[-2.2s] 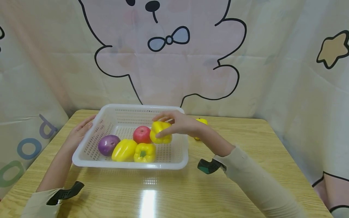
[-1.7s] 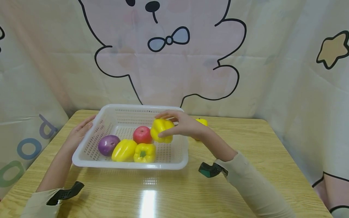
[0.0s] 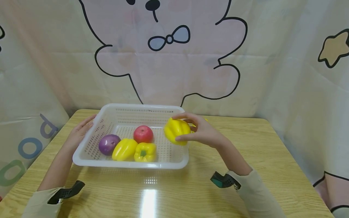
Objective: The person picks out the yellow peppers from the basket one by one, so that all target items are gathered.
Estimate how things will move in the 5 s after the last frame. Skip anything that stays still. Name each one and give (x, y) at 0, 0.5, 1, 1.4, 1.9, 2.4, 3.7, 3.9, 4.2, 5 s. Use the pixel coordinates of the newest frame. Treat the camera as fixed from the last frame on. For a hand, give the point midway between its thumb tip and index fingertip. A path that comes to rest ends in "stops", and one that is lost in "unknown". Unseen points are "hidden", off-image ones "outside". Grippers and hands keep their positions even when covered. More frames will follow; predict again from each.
yellow bell pepper: (178, 131) (187, 130) (198, 129) (204, 128) (212, 125) (216, 124) (223, 124) (223, 125) (222, 127) (222, 130)
right hand: (176, 129) (187, 128) (199, 127) (205, 124) (213, 121) (217, 120) (222, 120) (222, 121) (221, 124) (221, 128)

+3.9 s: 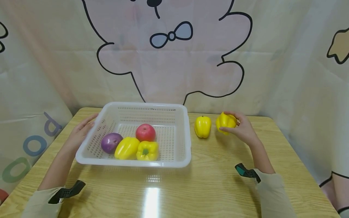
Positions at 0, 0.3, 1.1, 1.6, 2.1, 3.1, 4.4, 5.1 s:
yellow bell pepper: (226, 124) (225, 126) (225, 128) stops
right hand: (225, 120) (225, 122) (225, 127) (226, 127) (226, 128) (227, 127) (236, 124) (235, 117)

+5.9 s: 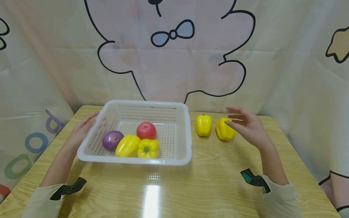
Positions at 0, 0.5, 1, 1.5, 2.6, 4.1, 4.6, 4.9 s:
right hand: (229, 115) (222, 117) (212, 117) (199, 114) (174, 117) (152, 132) (148, 138) (147, 140)

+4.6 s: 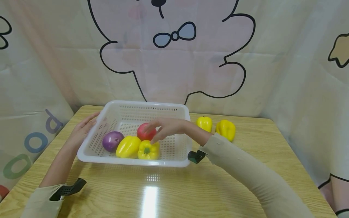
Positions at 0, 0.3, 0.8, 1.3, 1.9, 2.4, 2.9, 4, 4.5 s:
yellow bell pepper: (148, 150) (148, 150) (148, 150) (148, 150) (149, 150) (150, 151) (152, 150) (151, 147) (149, 142)
right hand: (148, 139) (147, 141) (147, 144) (147, 148) (148, 149) (148, 150) (150, 149) (149, 142) (147, 137)

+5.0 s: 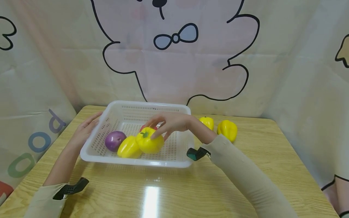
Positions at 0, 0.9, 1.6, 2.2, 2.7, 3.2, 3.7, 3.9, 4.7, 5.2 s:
yellow bell pepper: hidden (149, 136) (155, 134) (161, 132) (167, 132) (173, 132) (182, 131) (186, 132) (197, 133) (203, 135)

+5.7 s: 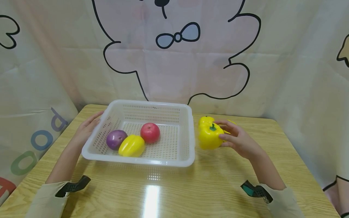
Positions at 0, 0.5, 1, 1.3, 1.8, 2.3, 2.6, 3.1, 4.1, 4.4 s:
yellow bell pepper: (211, 136) (212, 139) (212, 142) (212, 143) (211, 145) stops
right hand: (219, 130) (220, 133) (220, 135) (220, 136) (218, 138) stops

